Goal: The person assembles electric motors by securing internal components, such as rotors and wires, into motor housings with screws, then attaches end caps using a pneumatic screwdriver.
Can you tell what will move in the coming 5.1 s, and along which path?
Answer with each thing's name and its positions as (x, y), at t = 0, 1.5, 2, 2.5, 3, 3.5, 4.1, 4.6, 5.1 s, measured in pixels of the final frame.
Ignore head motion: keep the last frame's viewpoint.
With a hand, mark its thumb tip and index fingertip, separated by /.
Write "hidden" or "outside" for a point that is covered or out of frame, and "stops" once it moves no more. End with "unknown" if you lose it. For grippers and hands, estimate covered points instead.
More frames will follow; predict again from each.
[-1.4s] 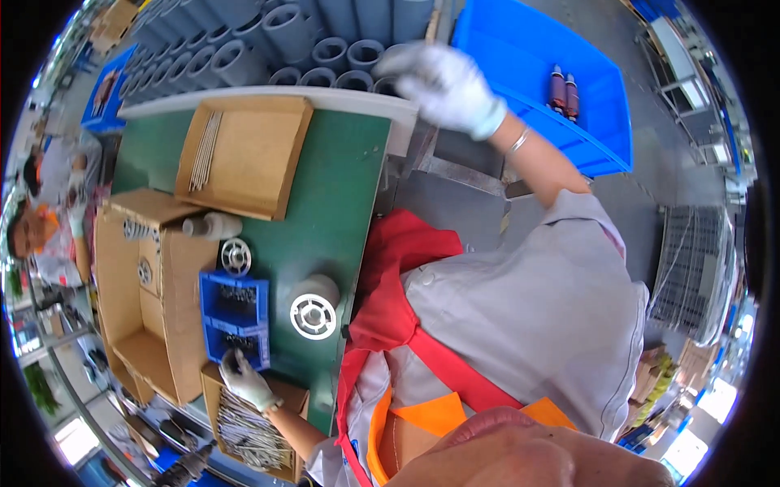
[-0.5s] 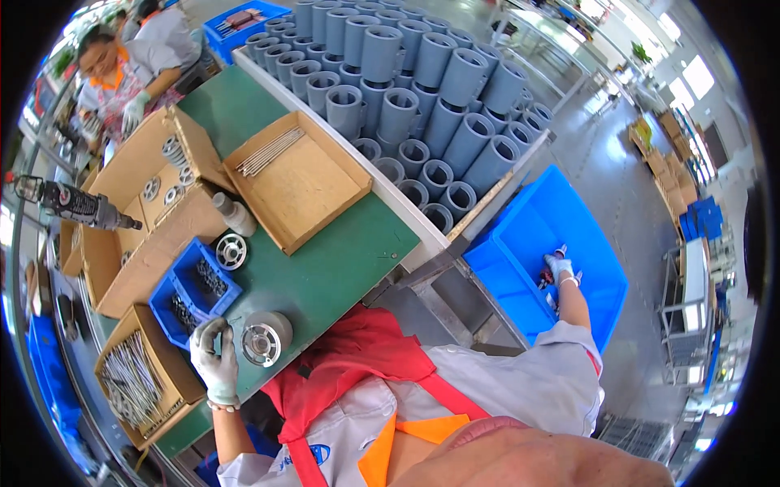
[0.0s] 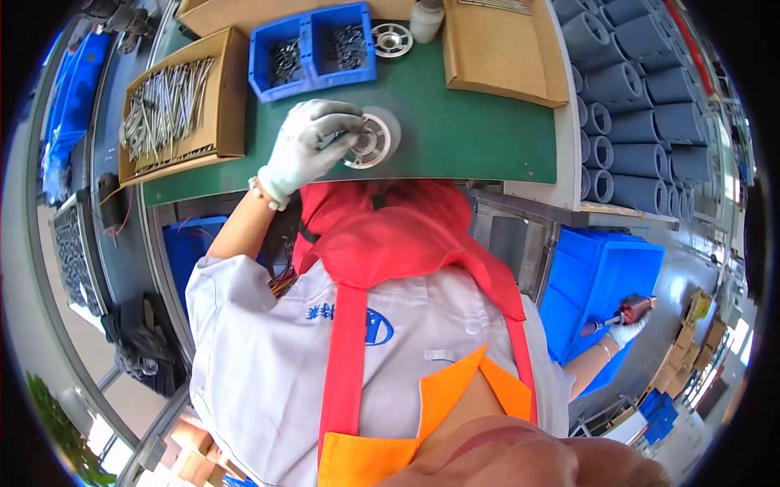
red rotor with copper windings: (629, 312) (243, 113) (312, 117) (376, 104) (370, 109) (364, 114) stops
round spoked metal end cap: (364, 141) (371, 137) (369, 150) (372, 135) (370, 127) (368, 119) stops
bottle-shaped guide sleeve: (427, 19) (427, 19) (427, 19) (424, 15) (313, 14) (351, 56) stops
gray cylindrical motor housing: hidden hidden hidden hidden hidden (643, 157) (585, 167) (476, 145) (424, 192)
left hand: (349, 138)/(355, 126) (385, 167)/(362, 111) (388, 170)/(363, 108) (386, 155)/(362, 95) (359, 139)/(357, 118) (316, 174)/(320, 167) (406, 182)/(417, 166) (464, 182)/(464, 109) (412, 256)/(451, 135)
right hand: (646, 309)/(644, 296) (425, 148)/(433, 122) (372, 127)/(367, 102) (431, 5)/outside (306, 60)/(323, 1) (646, 159)/(655, 164) (582, 190)/(589, 179) (502, 171)/(490, 147) (510, 173)/(500, 133)

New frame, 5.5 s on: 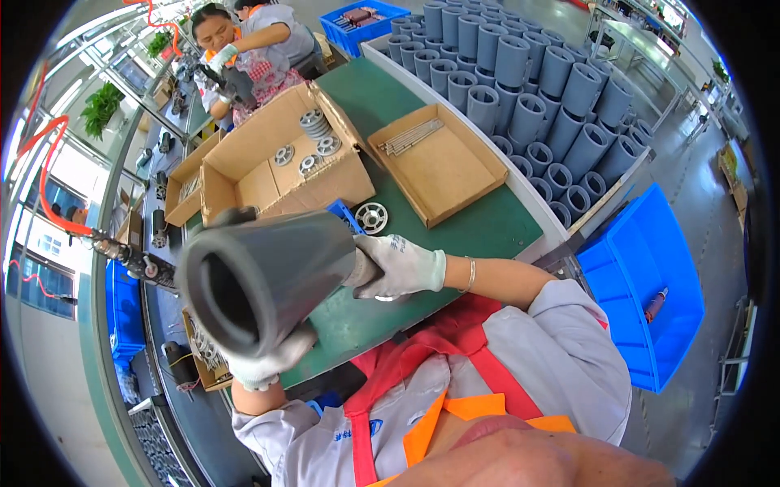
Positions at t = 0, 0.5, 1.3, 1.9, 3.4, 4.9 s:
red rotor with copper windings: (383, 280) (383, 280) (383, 280) (392, 281) (378, 276) (363, 275)
bottle-shaped guide sleeve: (362, 267) (363, 234) (364, 189) hidden hidden (383, 183)
gray cylindrical motor housing: (268, 278) (317, 287) (363, 278) (364, 282) (359, 292) (360, 288)
left hand: (306, 330)/(209, 229) (374, 304)/(334, 246) (402, 329)/(358, 288) (399, 305)/(367, 276) (396, 325)/(361, 288) (269, 421)/(273, 404)
right hand: (362, 297)/(342, 244) (326, 295)/(293, 266) (373, 165)/(363, 144) (377, 189)/(373, 157) (360, 236)/(351, 230) (364, 244)/(349, 242)

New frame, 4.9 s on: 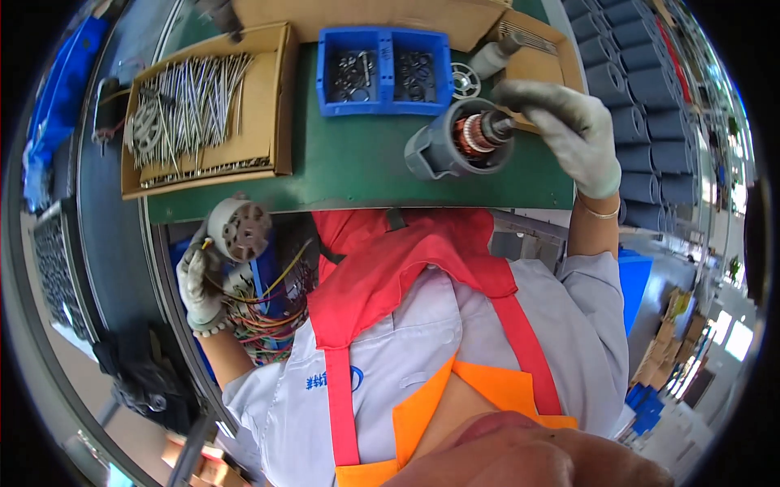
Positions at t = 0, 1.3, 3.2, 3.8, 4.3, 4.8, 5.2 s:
vented end cap with red and yellow wires: (240, 229) (567, 118) (501, 126) stops
long steel bolt: hidden hidden hidden (195, 160) (463, 19) (530, 35) (534, 47)
long steel bolt: hidden hidden hidden hidden (527, 79) (570, 81) (632, 164)
left hand: (199, 261)/(210, 233) (483, 161)/(481, 99) (224, 93)/(211, 97) (194, 163)/(187, 139) (486, 54)/(494, 22) (532, 75)/(546, 57) (519, 71)/(516, 55)
right hand: (527, 108)/(504, 89) (534, 165)/(579, 87) (505, 185)/(510, 86) (529, 53)/(526, 39) (538, 76)/(534, 70) (571, 76)/(575, 67) (659, 161)/(663, 134)

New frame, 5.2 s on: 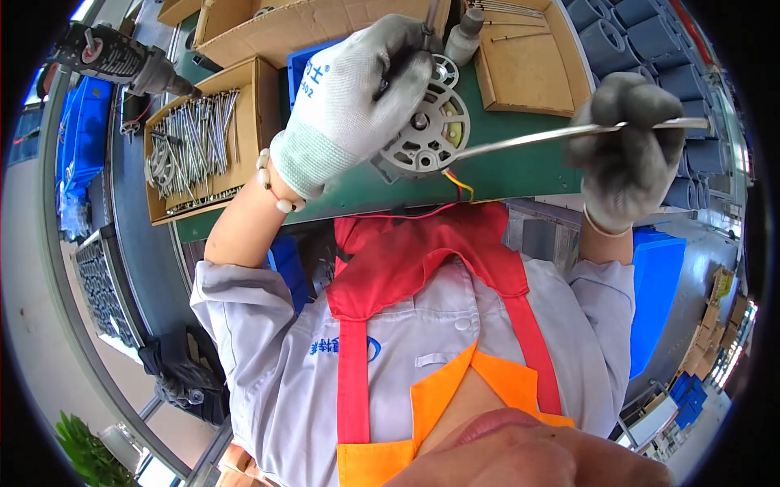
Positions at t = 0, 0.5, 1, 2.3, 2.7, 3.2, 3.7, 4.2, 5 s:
gray cylindrical motor housing: (396, 167) (396, 167) hidden hidden (380, 153) (393, 149) (393, 151) (393, 147) (405, 166)
long steel bolt: (430, 27) (421, 49) (431, 68) (439, 75) (417, 84) hidden hidden hidden (420, 86)
long steel bolt: (579, 131) (489, 136) (438, 142) (414, 143) (428, 161) (433, 169) (431, 176) (432, 169) (427, 158)
black pneumatic screwdriver: (122, 61) hidden hidden hidden hidden hidden hidden hidden (305, 24)
left hand: (417, 61)/(418, 43) (413, 83)/(419, 66) (405, 94)/(423, 84) (411, 102)/(421, 83) (414, 183)/(409, 100) (410, 217)/(413, 98) (392, 225)/(415, 97) (419, 205)/(415, 98) (396, 139)/(394, 80)
right hand: (633, 118)/(628, 80) (519, 163)/(507, 104) (462, 169)/(436, 136) (450, 124)/(435, 47) (427, 98)/(406, 62) (449, 136)/(427, 89) (455, 142)/(433, 98) (460, 134)/(428, 93) (203, 22)/outside

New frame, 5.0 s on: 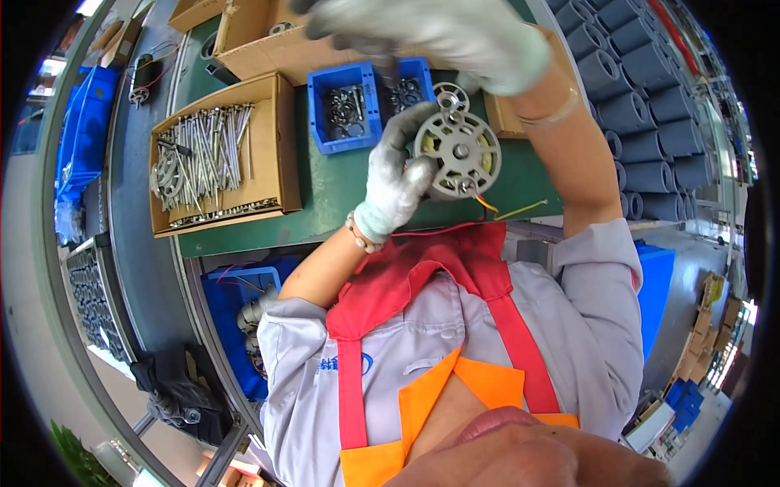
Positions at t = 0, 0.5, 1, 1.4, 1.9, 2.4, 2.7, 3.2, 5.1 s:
gray cylindrical motor housing: (440, 202) (429, 181) (413, 187) (412, 182) hidden hidden hidden hidden (347, 216)
vented end cap with red and yellow wires: (458, 153) (445, 171) (444, 151) (414, 152) hidden hidden hidden hidden (338, 191)
long steel bolt: (453, 118) hidden hidden hidden hidden hidden hidden hidden (377, 140)
long steel bolt: (467, 186) (467, 190) (468, 193) (451, 185) hidden hidden hidden hidden (399, 210)
black pneumatic screwdriver: (378, 49) (490, 69) (422, 18) outside (312, 45) (252, 46) (231, 61) (220, 88) outside
left hand: (429, 166)/(429, 110) (428, 149)/(431, 113) (426, 159)/(424, 107) (401, 159)/(397, 109) (389, 150)/(384, 129) (352, 151)/(345, 133) (352, 156)/(347, 136) (343, 153)/(339, 130) (405, 214)/(385, 139)
right hand: (305, 23)/outside (464, 188)/(449, 117) outside (407, 61)/(392, 7) (457, 181)/(447, 110) (448, 190)/(412, 94) (455, 216)/(415, 96) (455, 221)/(413, 115) (503, 143)/(520, 71)

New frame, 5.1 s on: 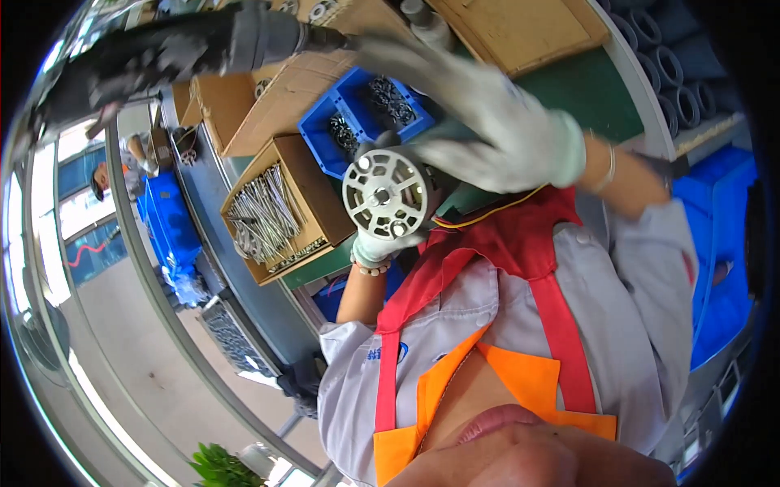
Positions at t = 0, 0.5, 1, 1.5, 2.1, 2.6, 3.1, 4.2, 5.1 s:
red rotor with copper windings: (720, 272) (720, 272) (720, 272) (720, 272) (720, 272) (720, 272) (720, 272) (720, 272) (706, 280)
round spoked metal end cap: (441, 72) (441, 72) (441, 72) (441, 72) (441, 72) (441, 72) (441, 72) (452, 158) (413, 159)
gray cylindrical motor housing: (420, 201) (492, 162) (392, 160) (295, 293) (273, 243) (265, 263) (265, 263) hidden hidden
vented end cap with red and yellow wires: (385, 195) (428, 101) (306, 207) (264, 299) (269, 270) (272, 285) (272, 285) hidden hidden
long steel bolt: (364, 163) (338, 131) hidden hidden hidden hidden hidden hidden hidden
long steel bolt: (399, 229) (393, 189) hidden hidden hidden hidden hidden hidden hidden
left hand: (417, 222)/(377, 154) (432, 242)/(373, 143) (300, 295)/(289, 258) (266, 312)/(254, 327) (266, 270)/(249, 275) (300, 287)/(312, 290) (256, 300)/(251, 301) (365, 135)/(357, 115) (349, 139)/(334, 123)
right hand: (428, 152)/(382, 64) (495, 166)/(477, 116) (402, 242)/(385, 228) (393, 86)/(361, 36) (420, 40)/(415, 21) (378, 56)/(374, 41) (433, 51)/(422, 31) (447, 217)/(438, 185) (715, 266)/(711, 276)

